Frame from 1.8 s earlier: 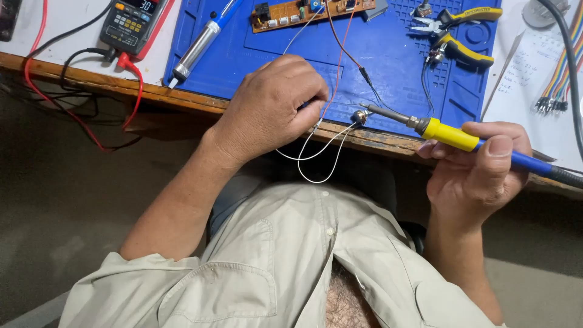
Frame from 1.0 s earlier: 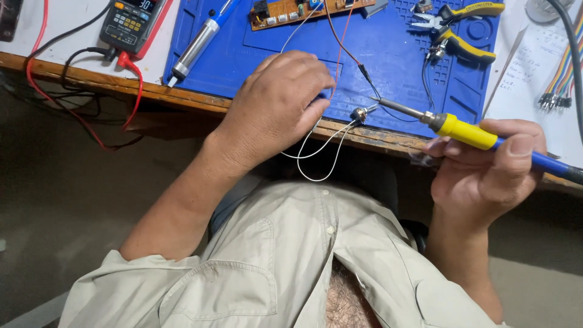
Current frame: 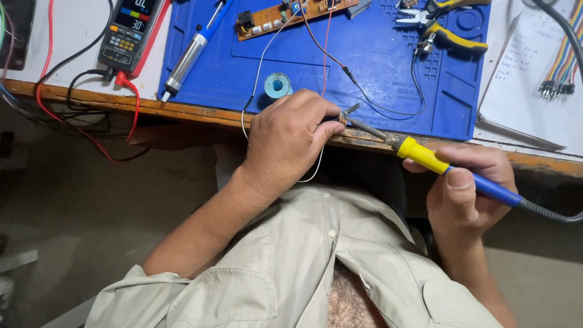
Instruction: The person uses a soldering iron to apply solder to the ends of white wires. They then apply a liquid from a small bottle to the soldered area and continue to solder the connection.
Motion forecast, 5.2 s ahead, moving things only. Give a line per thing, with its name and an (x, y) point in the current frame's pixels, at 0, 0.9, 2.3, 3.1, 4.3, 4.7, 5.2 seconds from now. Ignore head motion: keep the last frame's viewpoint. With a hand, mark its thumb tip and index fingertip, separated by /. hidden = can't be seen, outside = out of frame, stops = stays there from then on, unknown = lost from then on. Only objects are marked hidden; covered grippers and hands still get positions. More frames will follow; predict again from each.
yellow and blue soldering iron: (432, 161) (427, 163) (428, 166) (428, 167) (445, 165) (467, 167) (435, 156)
left hand: (342, 126)/(335, 118) (345, 124)/(335, 117) (328, 119)/(330, 125) (328, 118)/(330, 124) (327, 117)/(330, 126) (326, 115)/(326, 116) (331, 111)/(333, 113)
right hand: (455, 171)/(450, 155) (446, 178)/(441, 159) (448, 181)/(445, 164) (446, 181)/(441, 164) (469, 181)/(465, 159) (496, 180)/(485, 160) (457, 170)/(453, 151)

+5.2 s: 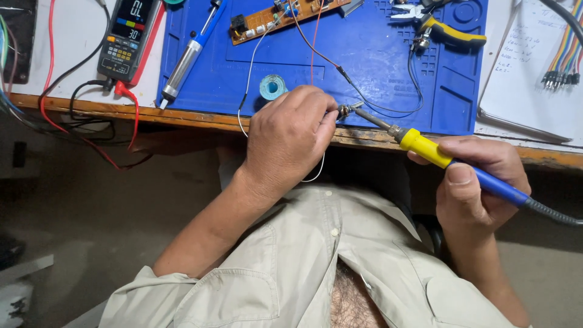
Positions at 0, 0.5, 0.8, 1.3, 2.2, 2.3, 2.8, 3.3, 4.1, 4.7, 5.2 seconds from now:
right hand: (457, 167)/(453, 148) (451, 169)/(447, 150) (451, 169)/(446, 150) (451, 172)/(444, 152) (452, 173)/(444, 155) (451, 174)/(443, 156) (450, 175)/(444, 157) (460, 175)/(452, 155) (463, 170)/(454, 148) stops

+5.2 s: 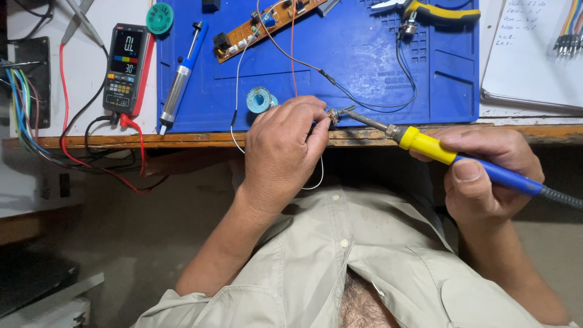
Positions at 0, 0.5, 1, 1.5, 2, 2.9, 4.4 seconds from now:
yellow and blue soldering iron: (438, 150) (438, 149) (440, 149) (448, 147) (450, 139) (442, 127) (435, 130)
teal spool of solder wire: (259, 101) (259, 101) (259, 101) (258, 105) (252, 115) (253, 134) (258, 133)
left hand: (322, 118)/(320, 125) (322, 118)/(320, 123) (318, 121)/(313, 103) (246, 115)/(238, 102) (263, 125)/(243, 95) (269, 146)/(250, 115) (274, 142)/(258, 111)
right hand: (462, 162)/(452, 138) (463, 160)/(453, 135) (464, 162)/(455, 135) (474, 158)/(464, 133) (482, 148)/(473, 125) (474, 130)/(459, 119) (466, 132)/(452, 121)

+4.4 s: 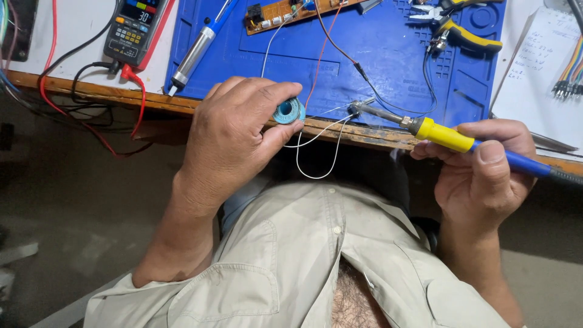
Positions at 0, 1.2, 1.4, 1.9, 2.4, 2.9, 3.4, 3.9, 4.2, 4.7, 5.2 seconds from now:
yellow and blue soldering iron: (455, 139) (446, 155) (445, 153) (438, 154) (427, 157) (425, 160) (423, 161) (424, 158) (430, 152) (431, 155) (423, 159)
teal spool of solder wire: (287, 111) (275, 68) stops
left hand: (300, 124)/(296, 89) (356, 119)/(352, 87) (357, 112)/(358, 97) (355, 106)/(354, 96) (355, 105)/(353, 95) (354, 106)/(350, 96) (354, 107)/(351, 94) (350, 107)/(347, 97) stops
right hand: (487, 144)/(468, 135) (465, 168)/(462, 151) (463, 166)/(460, 148) (456, 165)/(451, 149) (439, 173)/(436, 154) (434, 178)/(434, 160) (433, 178)/(431, 161) (439, 174)/(437, 155) (448, 163)/(442, 144) (450, 169)/(443, 152) (438, 176)/(434, 158)

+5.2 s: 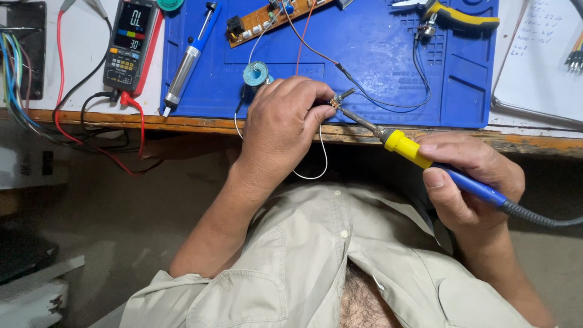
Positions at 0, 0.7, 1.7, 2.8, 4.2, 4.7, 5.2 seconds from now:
yellow and blue soldering iron: (416, 154) (415, 154) (436, 149) hidden hidden hidden hidden
right hand: (433, 172)/(429, 152) (426, 169)/(425, 150) (454, 165)/(452, 142) outside unknown

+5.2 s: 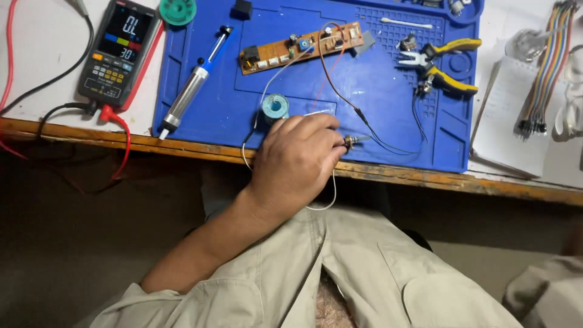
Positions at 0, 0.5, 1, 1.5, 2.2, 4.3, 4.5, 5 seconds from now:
metal potentiometer with white wires: (350, 141) (362, 171) (366, 171) (364, 172) (361, 164) (360, 158) (356, 151) (356, 148)
left hand: (342, 147)/(339, 140) (351, 177)/(352, 175) (352, 178)/(355, 176) (352, 176)/(356, 176) (360, 189)/(361, 152) (359, 169)/(359, 164) (357, 164)/(357, 158) (357, 157)/(358, 152)
right hand: (526, 65)/(531, 30) (380, 166)/(377, 157) stops

